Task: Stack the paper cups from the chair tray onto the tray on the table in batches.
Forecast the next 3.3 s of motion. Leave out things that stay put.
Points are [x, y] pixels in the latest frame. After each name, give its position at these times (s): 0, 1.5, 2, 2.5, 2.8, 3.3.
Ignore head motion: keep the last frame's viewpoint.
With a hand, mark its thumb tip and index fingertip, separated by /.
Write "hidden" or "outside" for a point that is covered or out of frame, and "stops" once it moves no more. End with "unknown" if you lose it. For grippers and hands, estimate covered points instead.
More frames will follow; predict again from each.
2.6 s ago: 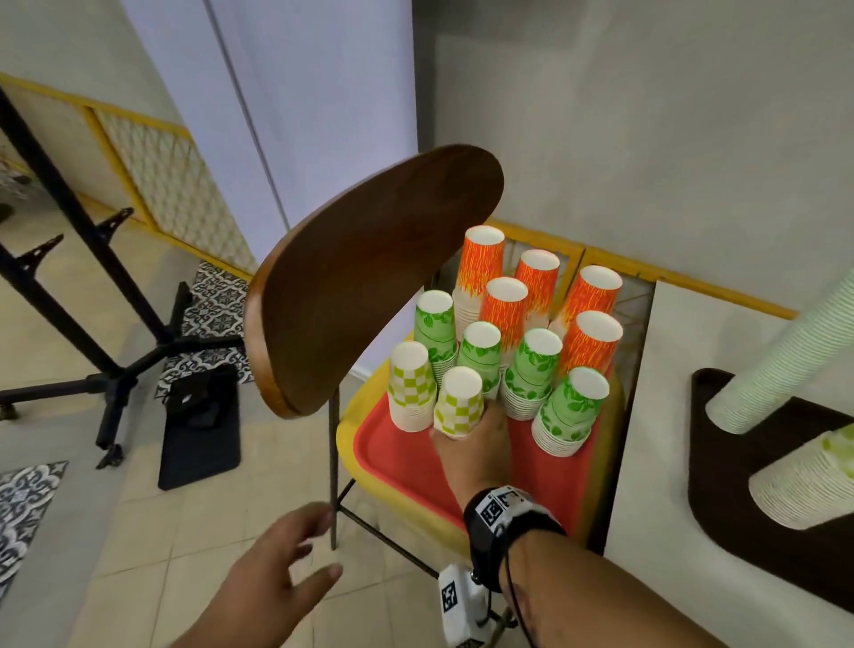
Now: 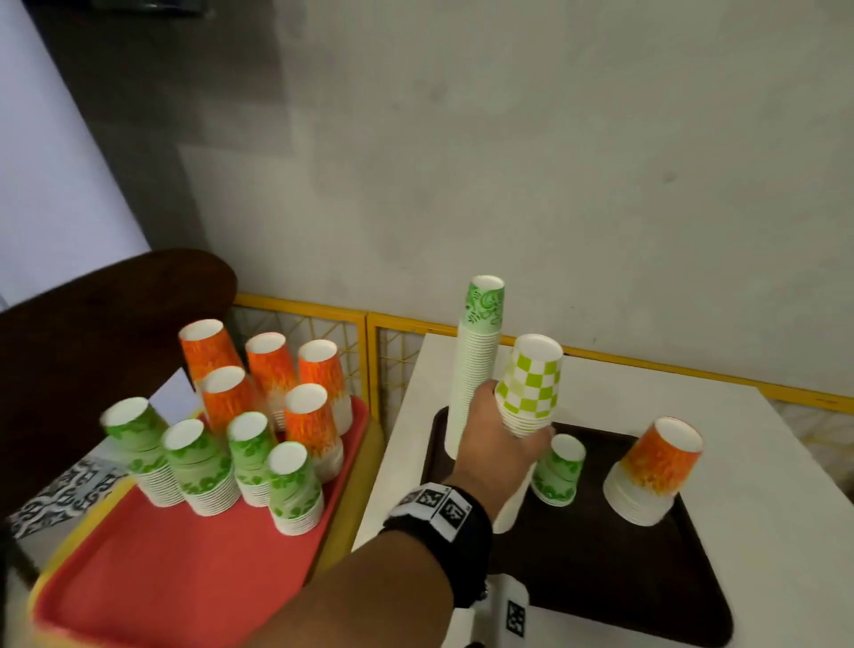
green leaf-print cup stack: [294, 489] [292, 485] [294, 513] [307, 504] [320, 514] [647, 428]
green leaf-print cup stack: [255, 458] [255, 458] [266, 444] [243, 515] [249, 515] [432, 530]

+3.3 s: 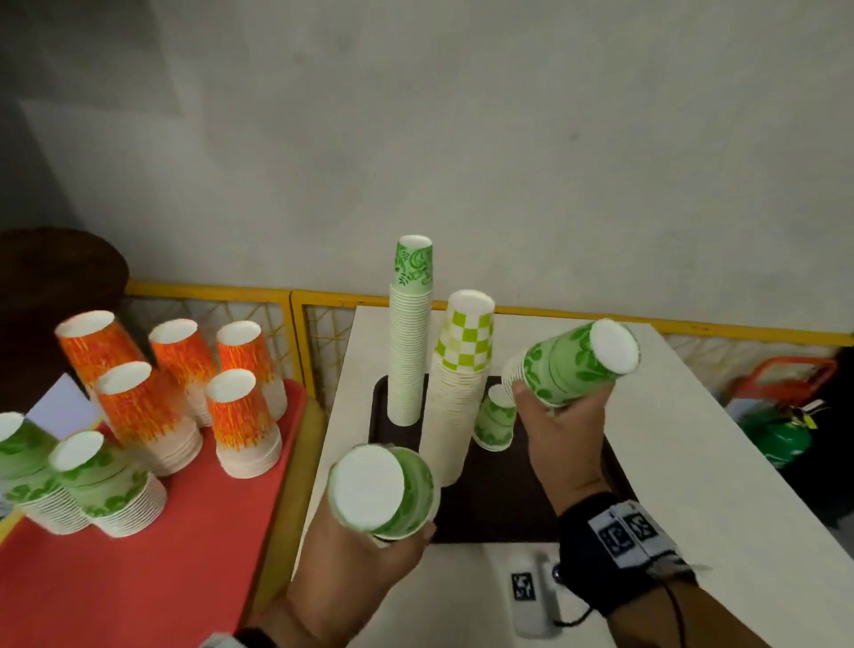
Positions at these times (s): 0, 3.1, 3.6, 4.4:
green leaf-print cup stack: [384, 492] hidden hidden [477, 394]
green leaf-print cup stack: [107, 484] hidden [208, 468] [247, 438]
green leaf-print cup stack: [35, 473] [35, 473] [49, 464] [104, 454]

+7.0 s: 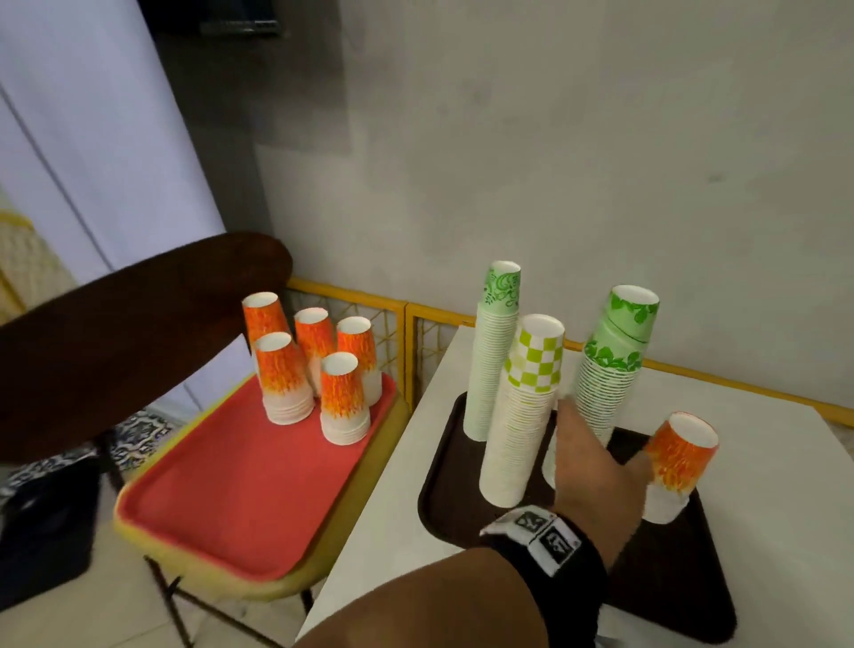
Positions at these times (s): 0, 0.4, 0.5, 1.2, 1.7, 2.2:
orange flame cup stack: [343, 397] [343, 397] [343, 397] [342, 393] [348, 400] [352, 432]
orange flame cup stack: [283, 377] [283, 377] [283, 377] [285, 375] [291, 377] [309, 412]

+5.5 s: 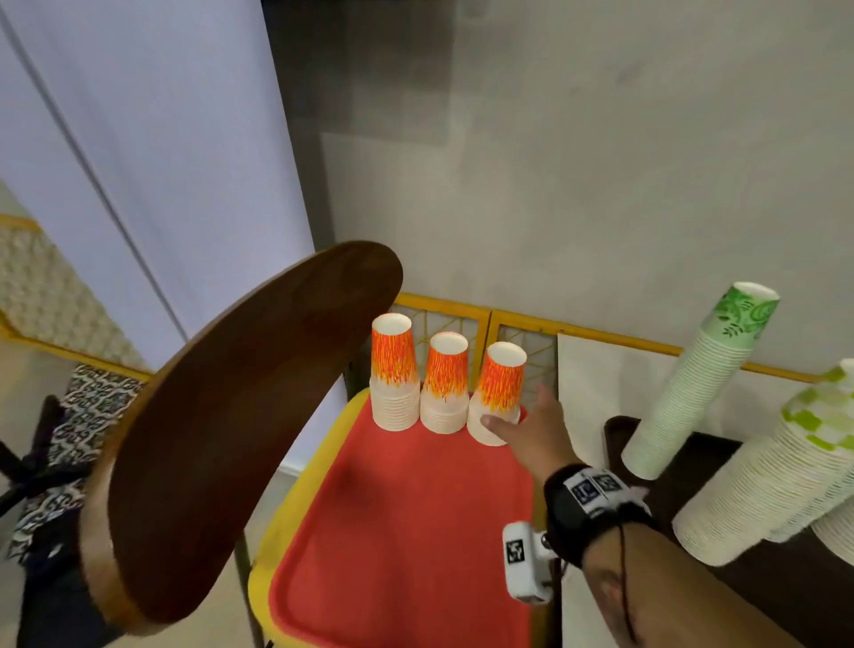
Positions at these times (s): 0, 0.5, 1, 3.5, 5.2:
orange flame cup stack: [498, 393] [498, 390] [500, 403] outside hidden
left hand: outside/[472, 613] [431, 494]/[429, 438] [476, 370]/[445, 332] unknown
right hand: [475, 419]/[515, 389] [471, 410]/[506, 389] [474, 422]/[505, 404] unknown

